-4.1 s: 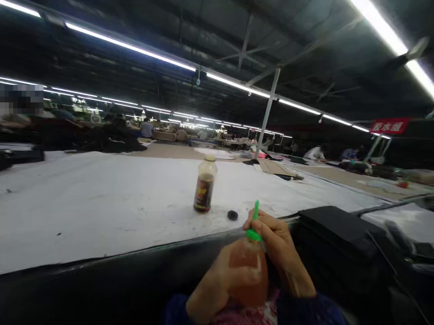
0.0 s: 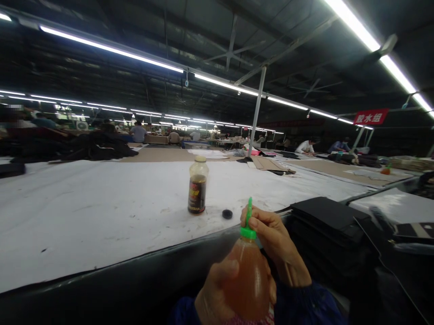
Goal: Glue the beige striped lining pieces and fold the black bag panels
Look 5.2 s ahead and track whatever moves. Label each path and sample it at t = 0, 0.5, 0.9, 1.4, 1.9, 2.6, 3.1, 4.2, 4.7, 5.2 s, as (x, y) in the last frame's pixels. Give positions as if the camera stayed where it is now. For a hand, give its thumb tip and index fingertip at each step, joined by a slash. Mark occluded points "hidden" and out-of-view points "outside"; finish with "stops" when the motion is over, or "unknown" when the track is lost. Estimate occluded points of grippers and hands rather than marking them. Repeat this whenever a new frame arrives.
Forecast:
orange glue squeeze bottle with green nozzle: (246, 274) (243, 263) (242, 266) (242, 273) (246, 267) (247, 275) (243, 247) (245, 227) (243, 228) (247, 243)
left hand: (231, 263)/(268, 269) (248, 263)/(259, 259) (238, 260)/(260, 260) (226, 261)/(265, 271) (246, 263)/(261, 262) (252, 276)/(266, 265) (264, 249)/(247, 239) (225, 204)/(243, 206) (230, 220)/(240, 212) (248, 235)/(240, 221)
right hand: (249, 218)/(244, 231) (241, 216)/(243, 229) (241, 216)/(244, 230) (244, 220)/(243, 233) (240, 217)/(247, 234) (246, 219)/(247, 236) (244, 208)/(247, 222) (242, 231)/(246, 203) (248, 224)/(251, 204) (252, 205)/(258, 217)

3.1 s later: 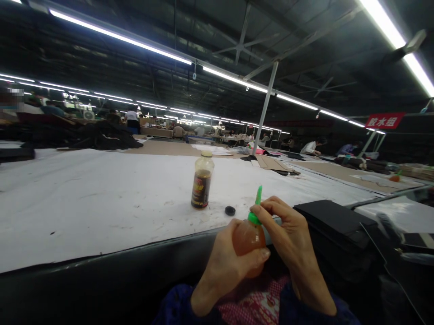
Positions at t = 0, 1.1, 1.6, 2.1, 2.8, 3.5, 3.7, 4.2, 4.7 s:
orange glue squeeze bottle with green nozzle: (250, 246) (252, 226) (249, 226) (253, 241) (255, 244) (251, 242) (251, 243) (235, 233) (226, 229)
left hand: (271, 249)/(253, 238) (233, 201)/(250, 204) (236, 217)/(246, 210) (256, 234)/(245, 219) (247, 231)/(251, 224) (240, 224)/(251, 225) (241, 226)/(251, 226) (241, 226)/(227, 219) (234, 220)/(221, 214)
right hand: (252, 206)/(254, 220) (249, 229)/(253, 202) (254, 223)/(257, 203) (260, 204)/(265, 216) (262, 201)/(263, 211) (251, 200)/(255, 211) (250, 199)/(255, 211) (243, 197)/(251, 213) (248, 204)/(243, 211)

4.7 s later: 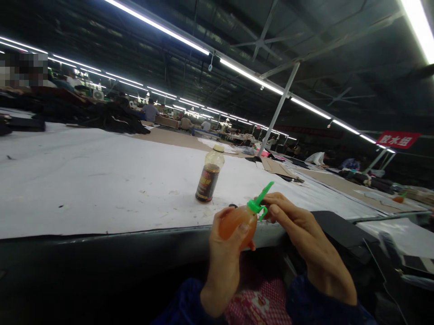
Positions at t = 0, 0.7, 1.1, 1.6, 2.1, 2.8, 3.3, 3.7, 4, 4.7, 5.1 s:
orange glue squeeze bottle with green nozzle: (239, 227) (245, 231) (246, 229) (247, 231) (253, 237) (253, 241) (254, 242) (253, 241) (253, 241) (239, 228) (251, 239)
left hand: (249, 218)/(232, 211) (253, 221)/(237, 214) (246, 217)/(239, 211) (259, 227)/(239, 216) (249, 220)/(244, 214) (254, 225)/(247, 219) (250, 223)/(253, 219) (248, 222)/(255, 225) (247, 222)/(252, 222) (250, 224)/(231, 214) (247, 220)/(248, 217)
right hand: (267, 204)/(258, 211) (260, 210)/(256, 206) (278, 212)/(262, 185) (258, 210)/(264, 213) (283, 203)/(265, 199) (268, 203)/(266, 214) (266, 202)/(264, 212) (262, 203)/(263, 212) (260, 202)/(262, 212) (274, 198)/(260, 214) (263, 211)/(258, 207)

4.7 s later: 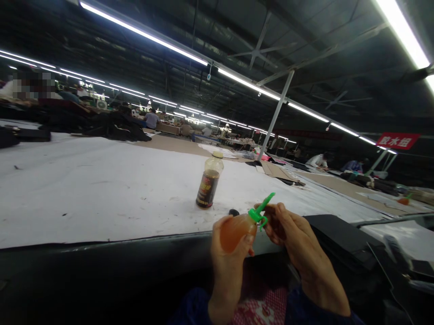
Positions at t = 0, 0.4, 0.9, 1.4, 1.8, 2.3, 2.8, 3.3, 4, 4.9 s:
orange glue squeeze bottle with green nozzle: (239, 233) (250, 244) (242, 237) (256, 248) (255, 249) (245, 238) (256, 250) (264, 258) (261, 251) (278, 274)
left hand: (249, 229)/(231, 219) (246, 225)/(247, 222) (251, 227)/(235, 221) (247, 227)/(261, 233) (250, 226)/(254, 227) (242, 222)/(241, 219) (255, 231)/(255, 227) (253, 232)/(268, 237) (256, 232)/(260, 230) (268, 243)/(296, 262)
right hand: (271, 203)/(259, 219) (261, 215)/(257, 212) (254, 212)/(256, 206) (274, 222)/(252, 206) (268, 222)/(259, 212) (274, 215)/(261, 206) (268, 225)/(260, 224) (290, 241)/(263, 214) (303, 239)/(275, 215) (307, 272)/(286, 253)

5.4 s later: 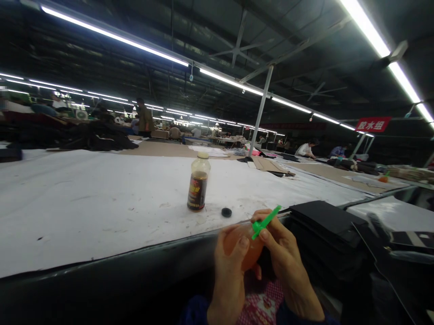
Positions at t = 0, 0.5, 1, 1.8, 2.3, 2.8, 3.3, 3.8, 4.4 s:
orange glue squeeze bottle with green nozzle: (243, 246) (230, 240) (230, 228) (257, 198) stops
clear plastic bottle with dark label: (198, 182) (198, 182) (198, 182) (199, 180) (210, 180) (264, 234) (296, 269) (319, 288) outside
black bottle cap: (226, 212) (226, 212) (226, 212) (226, 212) (230, 210) (339, 239) (394, 284) outside outside
left hand: (245, 232)/(237, 228) (239, 232)/(223, 227) (220, 224)/(219, 219) (210, 182)/(188, 169) (214, 183)/(205, 177) (250, 241)/(262, 219) (281, 275)/(291, 249) (297, 292)/(313, 263) outside
right hand: (260, 228)/(253, 220) (245, 218)/(240, 216) (228, 239)/(233, 208) (256, 193)/(261, 188) (225, 209)/(228, 201) (327, 249)/(316, 214) (377, 299)/(367, 266) outside/(405, 299) unknown

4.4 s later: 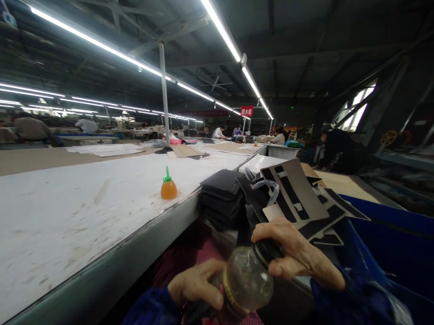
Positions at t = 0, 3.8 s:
left hand: (222, 309)/(244, 301) (231, 281)/(234, 275)
right hand: (276, 278)/(254, 246) (304, 220)/(307, 217)

